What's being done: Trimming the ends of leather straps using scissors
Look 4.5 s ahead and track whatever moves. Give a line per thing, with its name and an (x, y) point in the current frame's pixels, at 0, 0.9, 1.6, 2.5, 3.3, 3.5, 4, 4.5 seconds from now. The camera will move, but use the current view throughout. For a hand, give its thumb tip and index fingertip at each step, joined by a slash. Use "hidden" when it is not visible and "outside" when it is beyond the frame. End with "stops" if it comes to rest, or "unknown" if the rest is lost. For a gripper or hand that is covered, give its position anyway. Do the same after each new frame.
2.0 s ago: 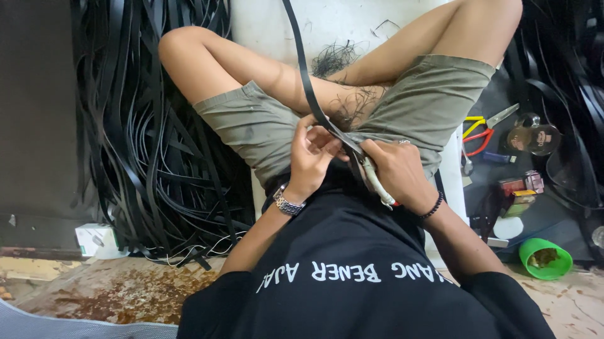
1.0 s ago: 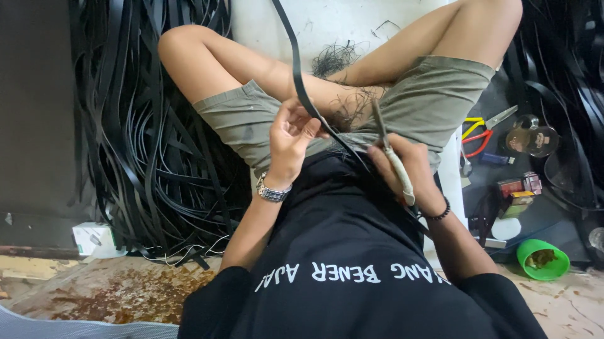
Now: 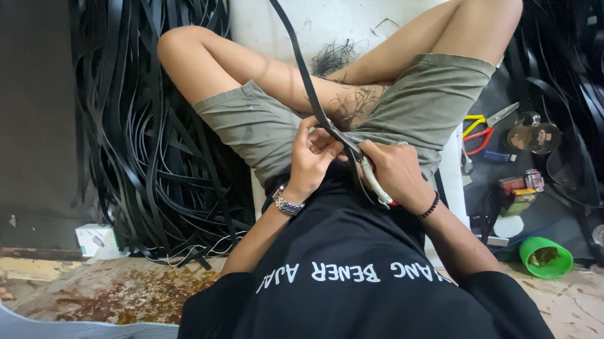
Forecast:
black leather strap: (318, 113) (317, 109) (319, 118) (327, 124) (304, 112) (306, 113) (307, 114) (314, 117)
left hand: (341, 143)/(326, 119) (322, 122)/(312, 100) (333, 135)/(318, 110) (341, 146)/(330, 114) (304, 114)/(287, 95) (304, 117)/(285, 97) (323, 129)/(306, 107) (334, 136)/(320, 111)
right hand: (364, 156)/(365, 160) (359, 161)/(363, 161) (358, 161)/(366, 157) (361, 165)/(368, 162) (357, 165)/(364, 155) (355, 167)/(363, 159) (357, 161)/(364, 156) (359, 160)/(366, 156)

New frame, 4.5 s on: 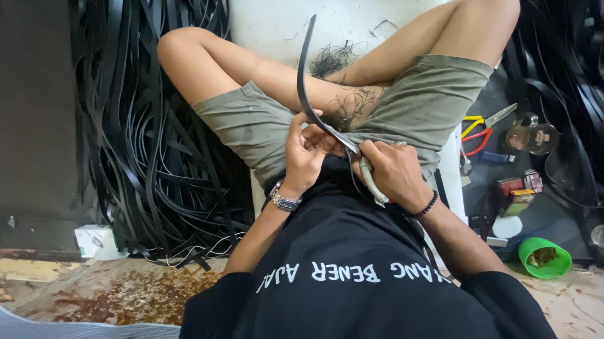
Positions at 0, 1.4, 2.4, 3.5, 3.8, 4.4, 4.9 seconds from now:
black leather strap: (313, 118) (307, 109) (321, 117) (323, 125) (326, 123) (328, 135) (335, 139)
left hand: (334, 137)/(320, 112) (322, 124)/(308, 105) (338, 143)/(328, 116) (334, 136)/(321, 114) (345, 144)/(335, 117) (311, 119)/(301, 98) (327, 134)/(314, 111)
right hand: (359, 160)/(365, 156) (361, 155)/(364, 147) (373, 153)/(373, 160) (370, 151)/(368, 156) (370, 146)/(369, 153) (358, 160)/(365, 160) (358, 154)/(363, 156)

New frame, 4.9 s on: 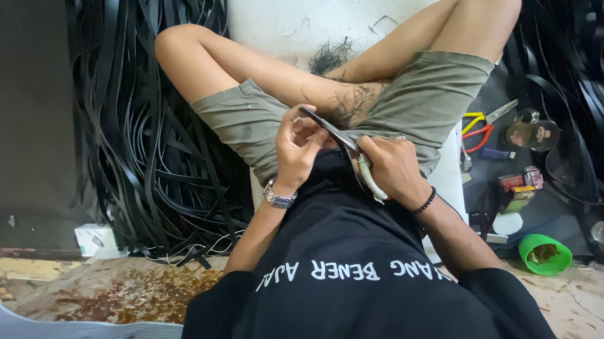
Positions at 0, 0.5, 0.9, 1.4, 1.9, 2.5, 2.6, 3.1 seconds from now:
black leather strap: (335, 137) (349, 146) (350, 149) (353, 155) (360, 167) (356, 145) (358, 145) (326, 125)
scissors with white-wrapped red handles: (361, 156) (363, 154) (363, 154) (364, 154) (399, 131) (385, 130) (383, 131) (400, 134)
left hand: (327, 132)/(314, 108) (342, 142)/(335, 118) (345, 145)/(340, 119) (347, 148)/(344, 123) (340, 148)/(338, 121) (330, 114)/(333, 105) (331, 113)/(335, 104) (249, 75)/(247, 73)
right hand: (359, 152)/(363, 154) (366, 145)/(367, 151) (369, 145)/(368, 151) (371, 147)/(369, 152) (398, 140)/(409, 130) (390, 147)/(393, 130) (393, 142)/(393, 132) (394, 161)/(405, 182)

